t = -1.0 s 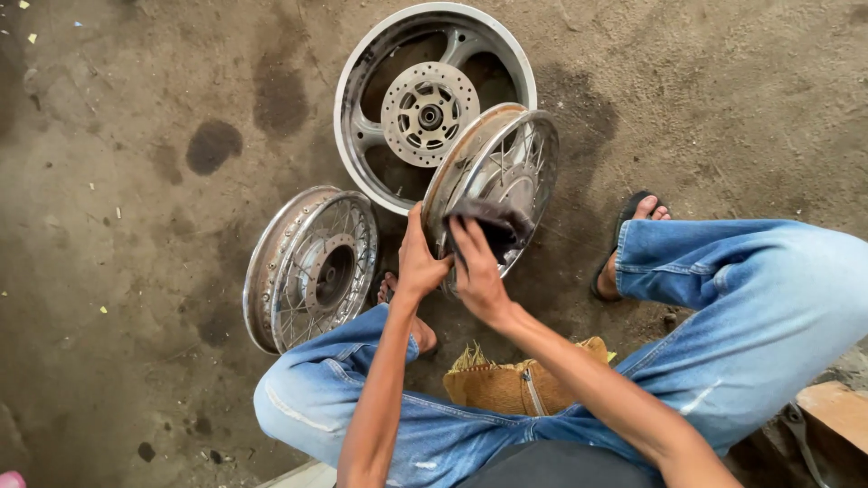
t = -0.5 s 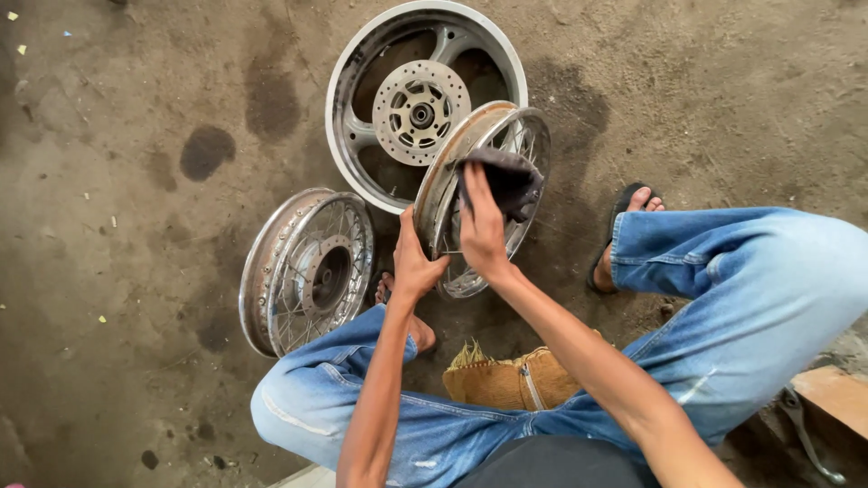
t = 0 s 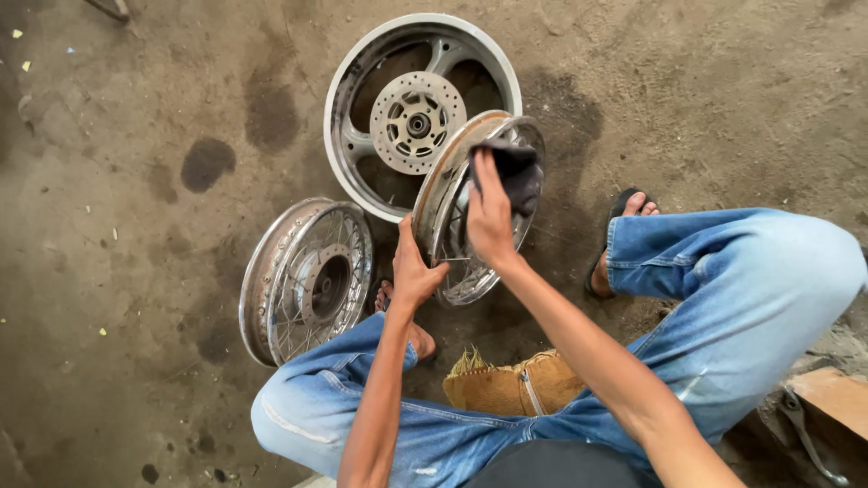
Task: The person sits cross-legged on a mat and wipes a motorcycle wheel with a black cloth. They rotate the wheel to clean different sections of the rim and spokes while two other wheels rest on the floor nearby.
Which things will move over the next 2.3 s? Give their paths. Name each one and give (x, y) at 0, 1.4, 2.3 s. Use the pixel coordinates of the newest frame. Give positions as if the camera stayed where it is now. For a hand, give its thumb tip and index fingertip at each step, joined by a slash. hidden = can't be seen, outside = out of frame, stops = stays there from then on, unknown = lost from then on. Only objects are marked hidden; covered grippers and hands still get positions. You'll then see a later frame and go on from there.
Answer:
black cloth: (511, 174) (525, 142) (473, 196)
right hand: (473, 190)/(476, 153) (490, 154)/(492, 118) (435, 254)/(421, 222)

